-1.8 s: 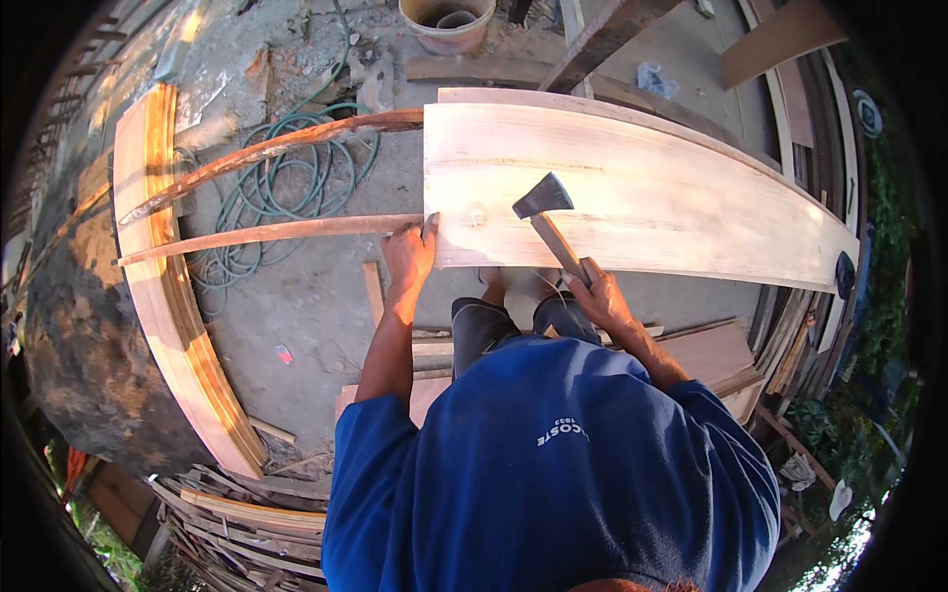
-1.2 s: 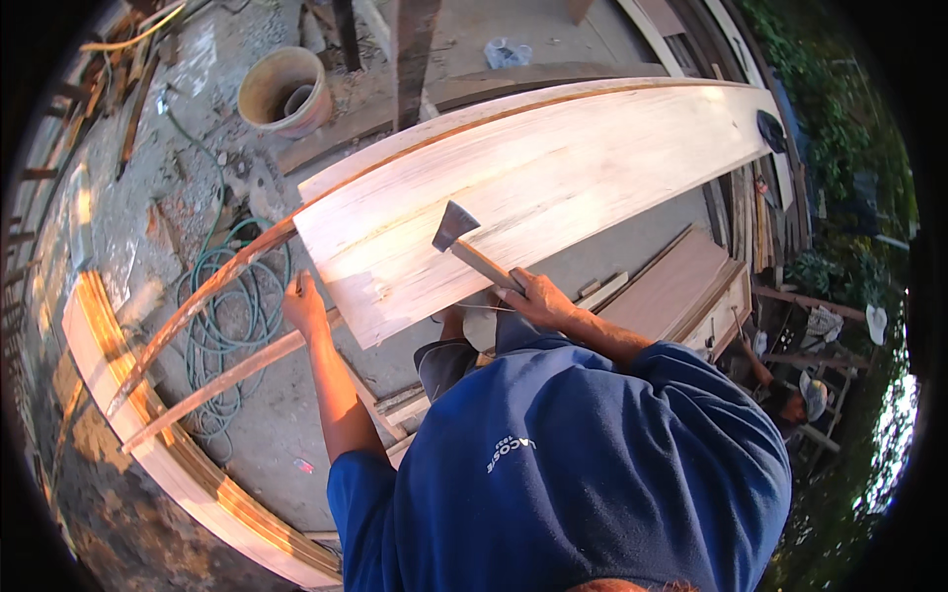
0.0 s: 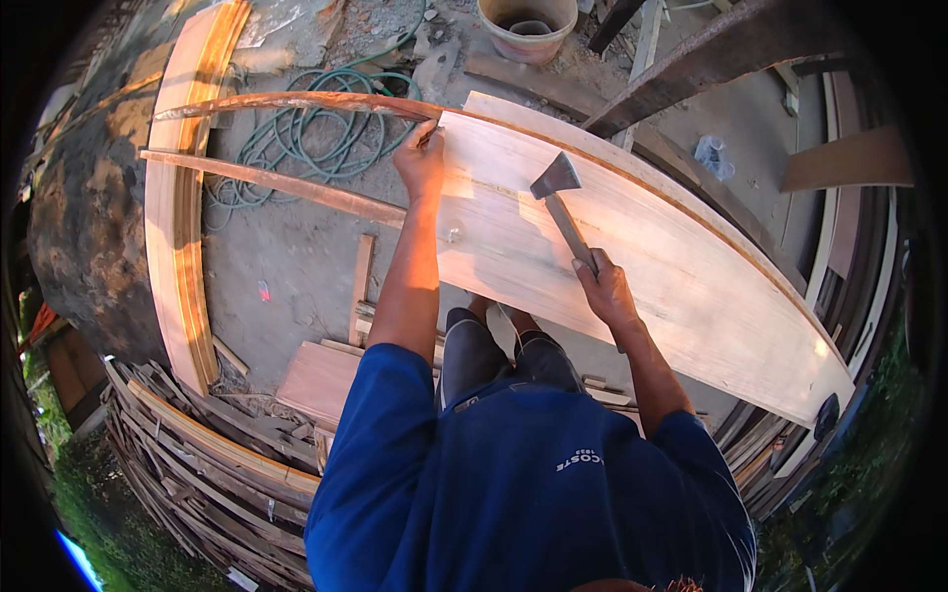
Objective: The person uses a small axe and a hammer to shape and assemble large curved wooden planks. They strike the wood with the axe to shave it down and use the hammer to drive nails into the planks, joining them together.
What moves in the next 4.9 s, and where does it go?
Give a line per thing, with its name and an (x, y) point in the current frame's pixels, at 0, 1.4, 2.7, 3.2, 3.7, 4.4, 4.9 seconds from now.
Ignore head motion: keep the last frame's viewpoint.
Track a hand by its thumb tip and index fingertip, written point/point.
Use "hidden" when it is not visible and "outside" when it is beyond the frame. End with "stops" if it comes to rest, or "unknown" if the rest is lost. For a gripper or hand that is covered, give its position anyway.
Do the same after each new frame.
small axe with wooden handle: (564, 213) (502, 113) (635, 385) (595, 403) (606, 377) (591, 415) (608, 434)
long pale curved wooden plank: (652, 266) (634, 256) (712, 302) (720, 299) (722, 300) (703, 304) (703, 304)
small metal nail: (428, 136) (444, 129) hidden hidden hidden hidden (677, 260)
left hand: (436, 128)/(434, 122) (452, 129)/(450, 118) (439, 106)/(416, 103) (410, 93)/(431, 99) (430, 84)/(440, 105) (407, 120)/(389, 126) (685, 266)/(676, 254)
right hand: (578, 264)/(587, 263) (517, 154)/(535, 140) (603, 412)/(602, 419) (562, 419)/(553, 422) (576, 397)/(567, 404) (565, 424)/(554, 426) (590, 444)/(581, 443)

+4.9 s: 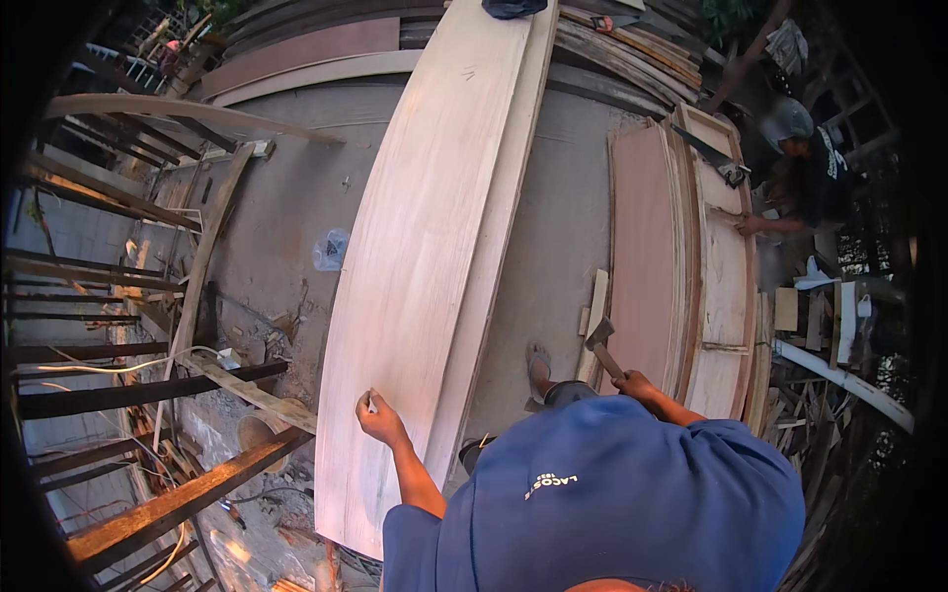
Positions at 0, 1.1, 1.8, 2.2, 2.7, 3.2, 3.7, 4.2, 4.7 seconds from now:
small axe with wooden handle: (604, 352) (657, 170) (470, 2) (455, 4) (463, 8) (457, 34) (457, 32) (496, 51) (436, 166)
long pale curved wooden plank: (422, 215) (457, 135) (464, 123) (463, 113) (467, 111) (468, 112) (458, 120) (447, 159) (440, 228)
small metal nail: (370, 398) hidden (424, 72) (424, 72) (425, 71) (425, 72) (422, 71) (385, 170) (351, 308)
left hand: (371, 393)/(369, 394) (428, 61)/(418, 73) (424, 65)/(421, 77) (425, 63)/(423, 75) (426, 62)/(424, 75) (426, 63)/(422, 76) (424, 65)/(421, 76) (367, 185)/(353, 194) (349, 298)/(348, 306)
right hand: (611, 380)/(616, 384) (667, 193)/(669, 202) (500, 26)/(487, 4) (482, 26)/(471, 6) (486, 30)/(476, 9) (484, 43)/(465, 30) (482, 46)/(465, 35) (526, 62)/(509, 52) (481, 150)/(455, 148)

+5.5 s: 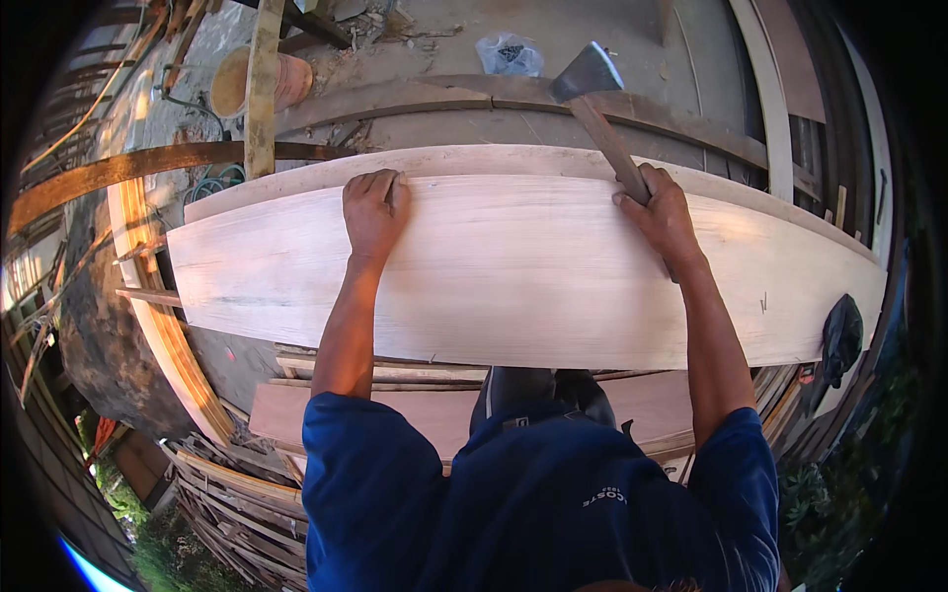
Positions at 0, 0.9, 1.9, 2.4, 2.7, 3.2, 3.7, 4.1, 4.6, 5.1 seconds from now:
small axe with wooden handle: (601, 127) (529, 198) (546, 157) (491, 179) (512, 174) (517, 211) (541, 224) (523, 216) (252, 235) (150, 230)
long pale curved wooden plank: (533, 271) (479, 255) (476, 263) (452, 259) (424, 253) (331, 239) (364, 239) (360, 239) (321, 248) (313, 246)
small metal nail: (393, 188) (406, 179) (383, 171) hidden hidden hidden hidden hidden hidden hidden
left hand: (400, 181)/(397, 175) (408, 179)/(405, 170) (386, 167)/(379, 153) (388, 163)/(378, 147) (403, 162)/(383, 148) (175, 237)/(174, 254) (197, 200)/(208, 210) (202, 206)/(209, 212) (186, 218)/(193, 229) (187, 222)/(202, 226)
right hand: (621, 198)/(633, 183) (542, 247)/(560, 220) (531, 211)/(557, 198) (530, 226)/(552, 213) (546, 221)/(567, 211) (504, 252)/(520, 271) (521, 261)/(534, 285) (510, 266)/(523, 294) (262, 263)/(272, 249) (174, 250)/(157, 232)

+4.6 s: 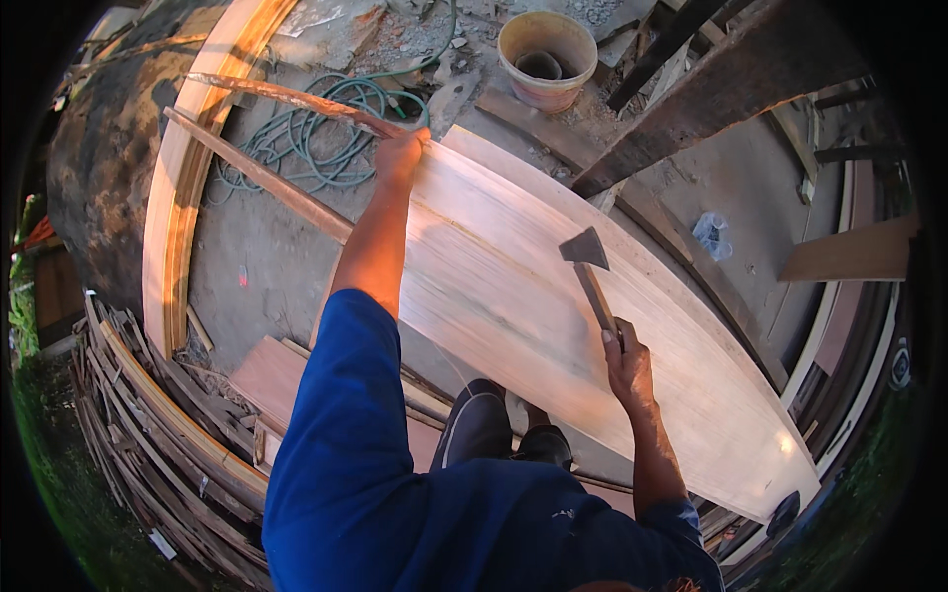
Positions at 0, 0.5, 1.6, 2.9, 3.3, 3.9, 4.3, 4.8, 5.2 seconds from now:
small axe with wooden handle: (592, 284) (476, 131) (481, 100) (448, 136) (515, 247) (620, 433) (636, 477) (576, 518) (498, 511)
long pale curved wooden plank: (607, 333) (592, 320) (579, 311) (582, 318) (648, 379) (678, 384) (696, 368) (688, 352) (698, 368)
left hand: (426, 134)/(405, 148) (405, 132)/(407, 151) (401, 126)/(404, 152) (384, 122)/(398, 143) (419, 145)/(403, 126) (375, 225)/(361, 201) (380, 242)/(362, 211) (360, 256)/(353, 206) (376, 238)/(381, 195)
right hand: (608, 334)/(613, 321) (504, 207)/(507, 157) (496, 182)/(501, 130) (483, 202)/(483, 164) (536, 301)/(542, 271) (594, 478)/(614, 455) (601, 508)/(627, 491) (544, 529)/(554, 527) (471, 506)/(470, 505)

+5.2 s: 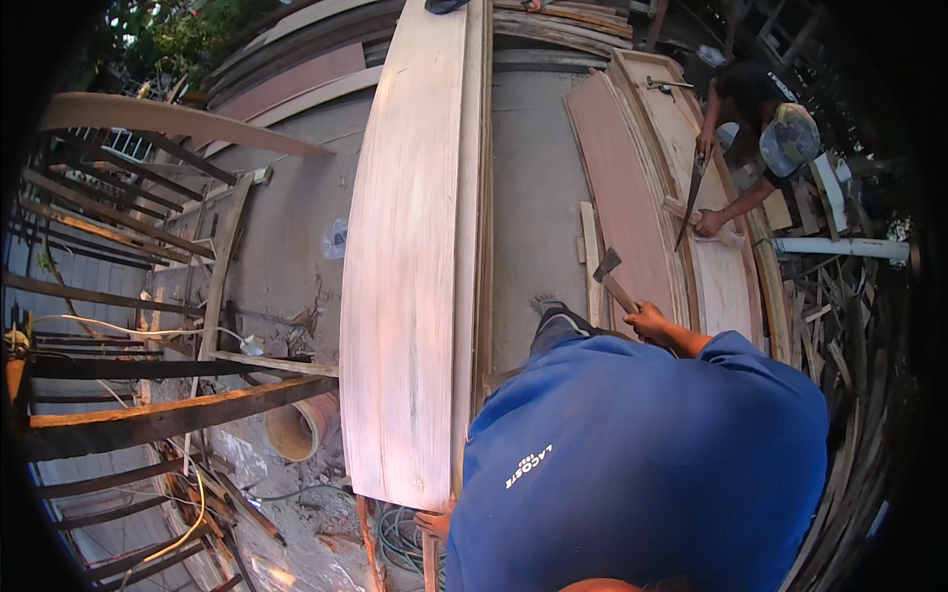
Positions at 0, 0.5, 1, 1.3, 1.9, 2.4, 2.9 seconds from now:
small axe with wooden handle: (618, 287) (606, 322) (613, 333) (607, 334) (618, 336) (603, 265) (592, 173)
long pale curved wooden plank: (407, 207) (411, 194) (409, 196) (409, 201) (410, 194) (406, 170) (425, 112)
left hand: (447, 492)/(420, 497) (436, 472)/(410, 473) (439, 472)/(415, 474) (442, 471)/(420, 474) (448, 467)/(430, 472) (438, 419)/(415, 428) (465, 178)/(434, 170)
right hand: (624, 317)/(628, 316) (610, 353)/(617, 347) (618, 366)/(626, 357) (615, 365)/(622, 357) (622, 365)/(630, 361) (609, 292)/(610, 292) (599, 195)/(595, 195)

